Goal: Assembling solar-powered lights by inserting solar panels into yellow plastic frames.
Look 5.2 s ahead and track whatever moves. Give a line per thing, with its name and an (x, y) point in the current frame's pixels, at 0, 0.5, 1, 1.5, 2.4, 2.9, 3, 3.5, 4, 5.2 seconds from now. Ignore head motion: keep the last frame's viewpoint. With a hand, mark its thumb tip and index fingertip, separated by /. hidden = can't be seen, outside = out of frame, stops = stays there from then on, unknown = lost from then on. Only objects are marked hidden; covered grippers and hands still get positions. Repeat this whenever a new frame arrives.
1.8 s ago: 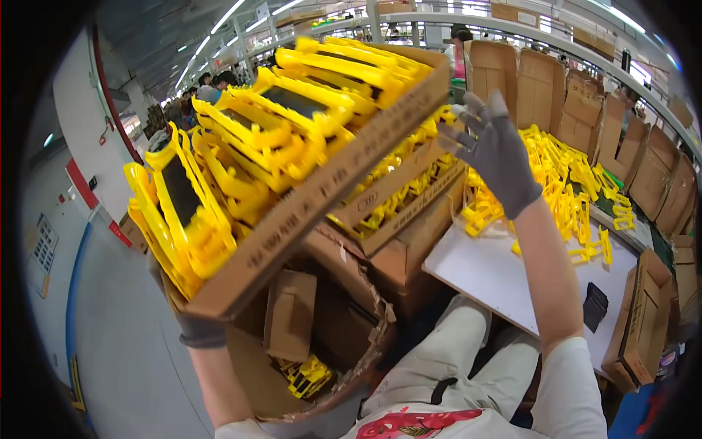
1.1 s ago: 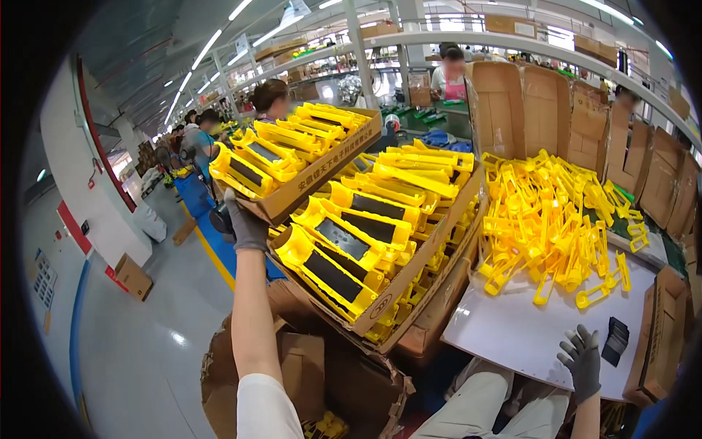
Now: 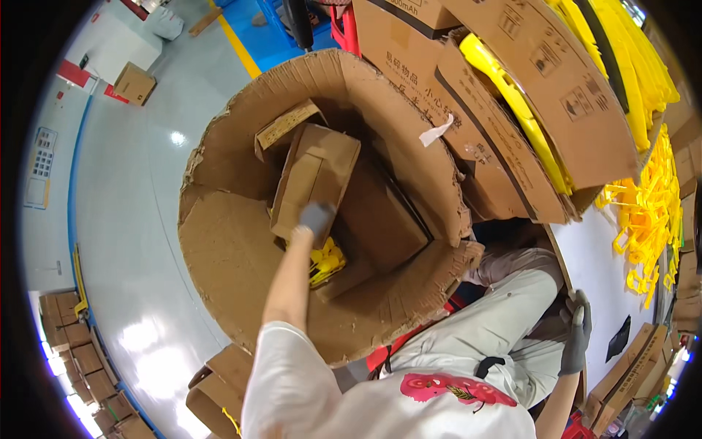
shallow cardboard tray: (316, 181) (304, 186) (300, 196) (77, 251) (541, 371) (544, 361) stops
pile of yellow plastic frames: (647, 209) (647, 209) (647, 209) (647, 209) (647, 209) (647, 209) (645, 190) (632, 203) (631, 236) (647, 277)
left hand: (328, 217)/(325, 212) (334, 226)/(331, 224) (283, 237)/(287, 233) (184, 400)/(177, 402) (482, 410)/(492, 408) (655, 239)/(661, 212) (660, 216)/(662, 184) (629, 230)/(632, 204) (613, 272)/(622, 247) (628, 308)/(635, 313)
right hand: (583, 307)/(578, 292) (562, 355)/(561, 347) (560, 341)/(559, 329) (569, 346)/(569, 324) (553, 406)/(564, 391) (591, 381)/(600, 376) (597, 373)/(605, 369) (620, 333)/(627, 330) (613, 334)/(619, 330) (586, 353)/(590, 352)

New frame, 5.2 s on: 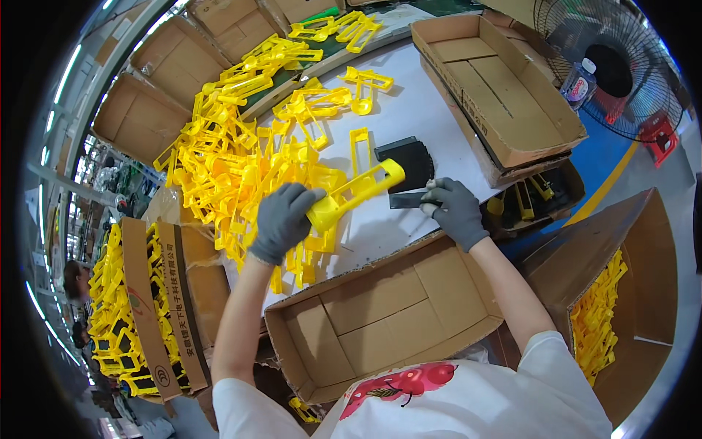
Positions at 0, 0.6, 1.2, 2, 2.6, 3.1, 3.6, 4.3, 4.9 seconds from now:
yellow plastic frame: (353, 194) (340, 256) (359, 277) (385, 291) (388, 310) (399, 303) (424, 285) stops
black solar panel: (410, 200) (419, 221) (417, 239) (390, 293) (393, 311) (402, 303) (429, 289) stops
yellow plastic frame: (361, 156) (361, 156) (361, 156) (361, 156) (361, 156) (361, 156) (361, 156) (368, 262) (374, 282)
black solar panel: hidden (412, 199) (412, 199) (412, 199) (412, 199) (412, 199) (402, 207) (386, 262) (387, 282)
left hand: (314, 209)/(320, 191) (318, 293)/(319, 272) (335, 295)/(344, 286) (368, 303)/(376, 296) (372, 315)/(376, 306) (384, 299)/(386, 293) (359, 178)/(348, 162) (338, 271)/(349, 263) (360, 297)/(366, 285)
right hand: (425, 210)/(427, 201) (428, 228)/(431, 225) (420, 252)/(422, 245) (400, 290)/(409, 280) (415, 309)/(422, 296) (433, 232)/(435, 213) (401, 212)/(406, 196) (406, 259)/(408, 249) (399, 284)/(412, 265)

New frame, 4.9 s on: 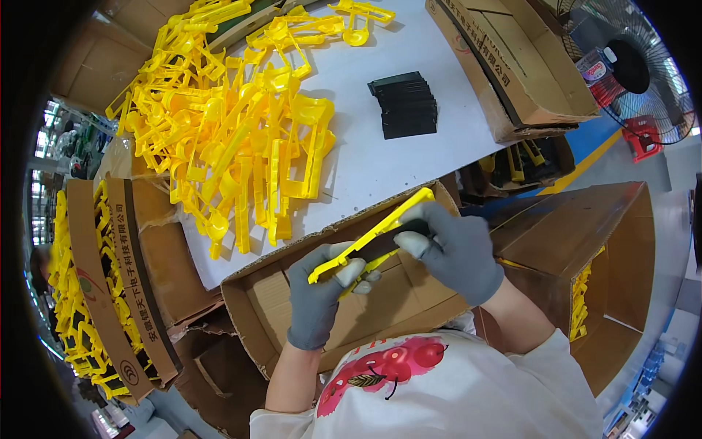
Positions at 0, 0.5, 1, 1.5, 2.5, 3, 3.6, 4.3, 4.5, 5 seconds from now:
yellow plastic frame: (371, 241) (388, 291) (392, 301) (380, 303) (395, 289) (395, 290) (396, 293) (368, 286) (364, 277) (368, 271)
black solar panel: (386, 241) (394, 264) (402, 286) (395, 307) (405, 291) (405, 293) (408, 298) hidden hidden hidden
left hand: (353, 261)/(357, 244) (365, 296)/(367, 280) (373, 308)/(368, 295) (360, 294)/(334, 251) (363, 284)/(350, 254) (335, 278)/(343, 253) (348, 308)/(348, 260) (356, 299)/(361, 281) (351, 298)/(359, 279) (347, 280)/(352, 273)
right hand: (400, 244)/(415, 221) (430, 274)/(430, 261) (441, 276)/(434, 267) (429, 298)/(422, 310) (441, 285)/(427, 294) (443, 289)/(431, 297) (446, 297)/(435, 305) (401, 281)/(395, 269) (389, 272)/(388, 260) (382, 262)/(388, 251)

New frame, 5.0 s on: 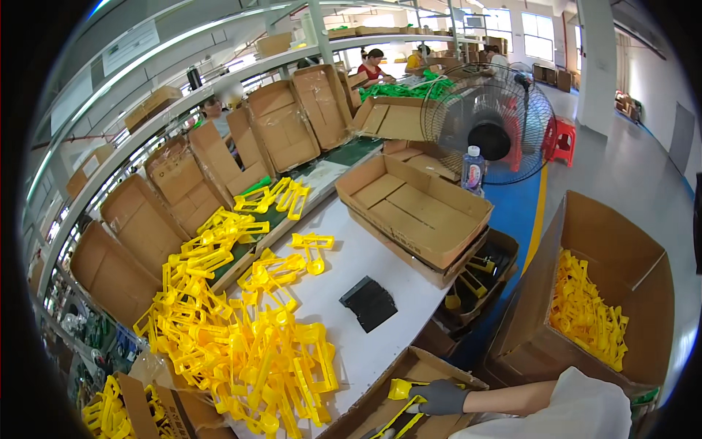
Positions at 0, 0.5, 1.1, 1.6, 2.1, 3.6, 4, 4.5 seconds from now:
yellow plastic frame: (401, 420) (406, 417) (408, 426) (401, 418) (416, 426) (414, 425) outside hidden
black solar panel: hidden hidden (406, 430) (404, 415) (420, 422) (413, 429) outside hidden
left hand: (388, 433)/(391, 428) (391, 429)/(393, 426) outside outside/(392, 423) outside/(387, 421) outside (449, 411)/(445, 408) (444, 419)/(441, 416)
right hand: (408, 409)/(411, 401) (411, 408)/(407, 398) (432, 422)/(416, 421) (432, 400)/(420, 397) (454, 406)/(437, 391) (447, 409)/(439, 404) (596, 438)/outside unknown

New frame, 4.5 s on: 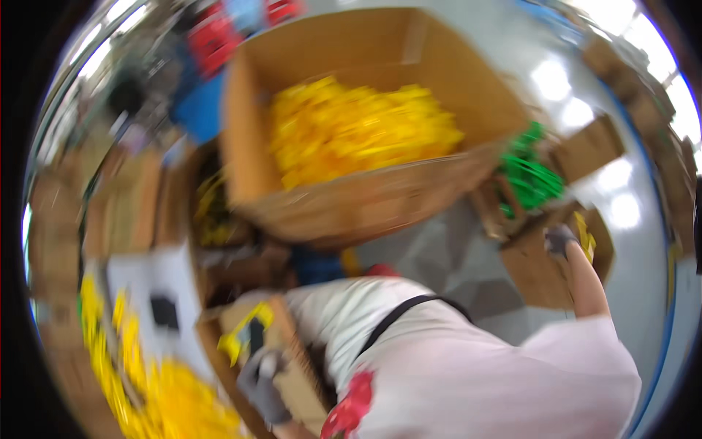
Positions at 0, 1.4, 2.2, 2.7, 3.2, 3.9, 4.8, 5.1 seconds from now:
yellow plastic frame: hidden (211, 423) (267, 387) (288, 380) (279, 389) (288, 384) (252, 376) (252, 376)
black solar panel: hidden (266, 363) (267, 374) (278, 379) (273, 382) (286, 382) (258, 370) (258, 370)
left hand: (270, 358)/(274, 352) (232, 435)/outside (280, 410)/(273, 405) (290, 401)/(292, 391) (284, 401)/(285, 393) (284, 396)/(283, 391) (177, 386)/(154, 368) (189, 417)/(177, 412)
right hand: (548, 238)/(552, 239) (262, 350)/(269, 347) (258, 359)/(259, 360) (271, 367)/(273, 362) (273, 374)/(264, 360) (286, 363)/(283, 351) (191, 312)/(178, 307) (192, 306)/(180, 300)

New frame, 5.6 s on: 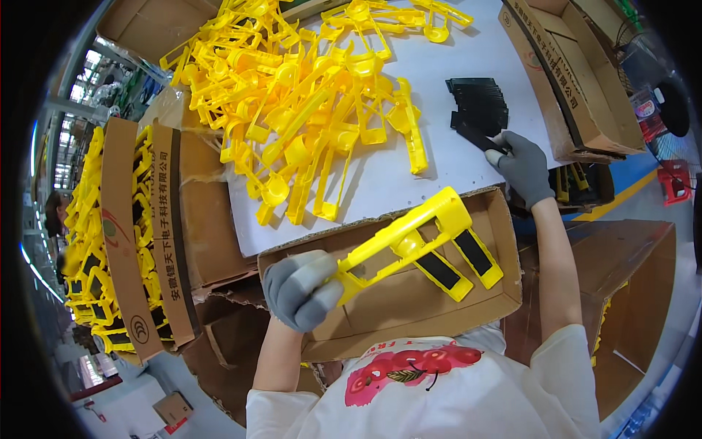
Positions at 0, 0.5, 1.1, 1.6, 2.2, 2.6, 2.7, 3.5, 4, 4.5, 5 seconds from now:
stack of black solar panels: (479, 104) (479, 104) (479, 104) (479, 104) (479, 104) (479, 104) (479, 104) (479, 104) (478, 105) (469, 106) (443, 128)
yellow plastic frame: (393, 245) (423, 284) (435, 309) (417, 268) (416, 278) (406, 300) (403, 301) (404, 270) stops
black solar panel: (478, 137) (479, 198) (462, 227) (435, 278) (427, 279) (413, 301) (410, 303) (410, 272) stops
yellow plastic frame: hidden hidden hidden hidden hidden hidden hidden hidden (346, 78) (331, 217) (356, 240)
left hand: (342, 279)/(335, 285) (388, 298)/(377, 294) (402, 330)/(414, 320) (385, 280)/(394, 273) (402, 287)/(408, 278) (391, 305)/(394, 294) (388, 305)/(391, 296) (372, 218)/(358, 211) (343, 84)/(350, 57) (293, 230)/(288, 225) (319, 260)/(315, 252)
right hand: (489, 154)/(498, 142) (486, 221)/(488, 217) (472, 239)/(473, 239) (459, 275)/(454, 274) (443, 281)/(451, 270) (436, 299)/(444, 289) (430, 302)/(442, 293) (473, 141)/(477, 124) (463, 139)/(466, 121) (464, 127)/(470, 93) (443, 104)/(453, 85)

